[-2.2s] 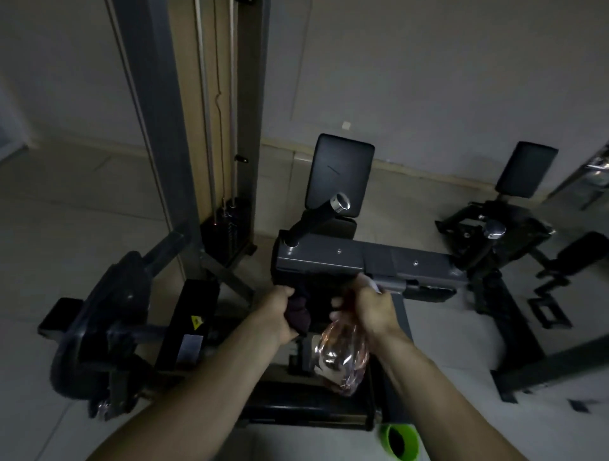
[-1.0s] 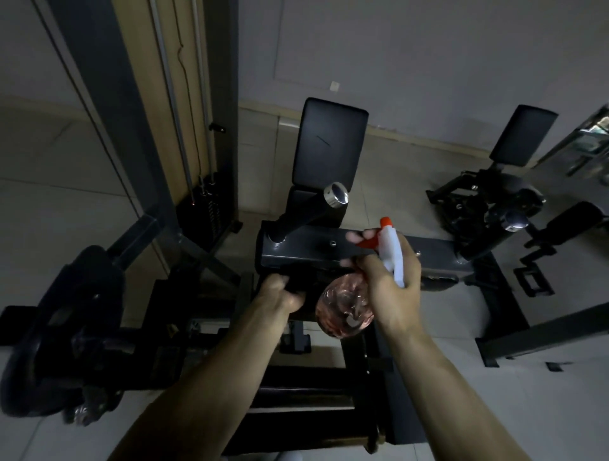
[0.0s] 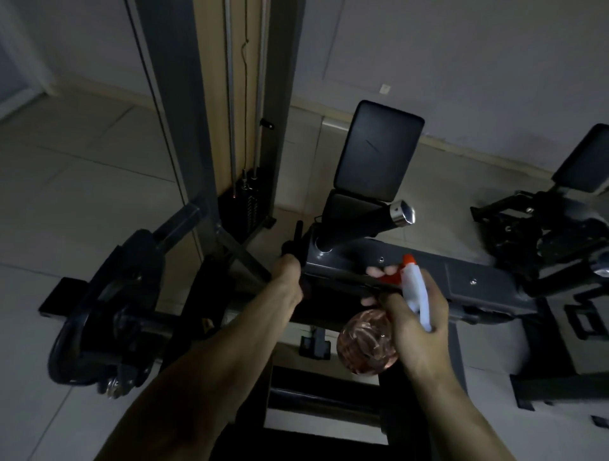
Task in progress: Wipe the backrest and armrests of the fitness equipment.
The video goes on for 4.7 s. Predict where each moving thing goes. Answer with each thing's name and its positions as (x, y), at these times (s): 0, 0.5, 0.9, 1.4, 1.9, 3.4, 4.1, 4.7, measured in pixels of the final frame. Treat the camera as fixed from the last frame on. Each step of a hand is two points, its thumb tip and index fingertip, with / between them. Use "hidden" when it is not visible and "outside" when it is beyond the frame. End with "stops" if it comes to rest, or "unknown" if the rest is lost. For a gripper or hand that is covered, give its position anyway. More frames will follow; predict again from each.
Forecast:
pink spray bottle with white and red trigger: (374, 332) (365, 340) (361, 341) (427, 368) (422, 366) outside outside (516, 209)
dark towel: (294, 246) (298, 235) (293, 246) hidden hidden outside (607, 251) (492, 216)
left hand: (296, 249)/(310, 253) (298, 241)/(304, 241) (290, 259)/(299, 261) (355, 289)/(365, 290) (352, 289)/(360, 289) outside outside/(599, 236) (495, 205)/(488, 208)
right hand: (390, 296)/(383, 276) (382, 305)/(375, 283) (379, 308)/(372, 285) (452, 325)/(446, 308) (446, 323)/(442, 306) outside outside (515, 214)/(500, 196)

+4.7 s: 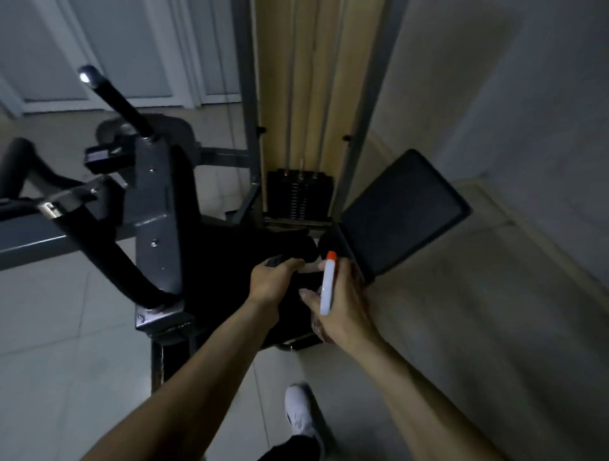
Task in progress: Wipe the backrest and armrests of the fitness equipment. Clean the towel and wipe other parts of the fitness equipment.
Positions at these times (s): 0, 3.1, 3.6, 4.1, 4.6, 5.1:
pink spray bottle with white and red trigger: (325, 298) (266, 329) (266, 423) (267, 406) (283, 386) (283, 386)
dark towel: (282, 262) (218, 351) (254, 446) (257, 446) (231, 420) (228, 321)
left hand: (302, 261)/(300, 262) (211, 335)/(211, 337) (232, 457)/(242, 443) outside/(244, 445) (213, 428)/(223, 401) (230, 332)/(222, 338)
right hand: (302, 288)/(325, 265) (217, 317)/(210, 303) (225, 428)/(233, 414) (257, 405)/(255, 400) (215, 435)/(211, 437) (220, 309)/(216, 312)

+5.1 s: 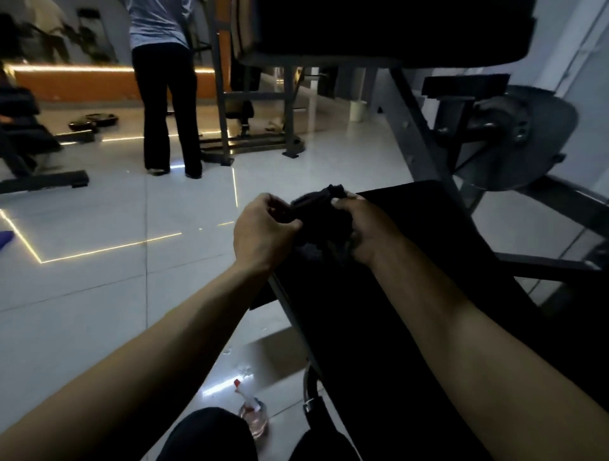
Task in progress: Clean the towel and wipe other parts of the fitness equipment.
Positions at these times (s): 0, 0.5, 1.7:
dark towel: (318, 221) (310, 214) (314, 181)
left hand: (300, 223)/(288, 211) (301, 206)/(311, 193) (314, 193)/(293, 156)
right hand: (332, 205)/(324, 198) (316, 212)/(317, 219) (322, 168)/(323, 155)

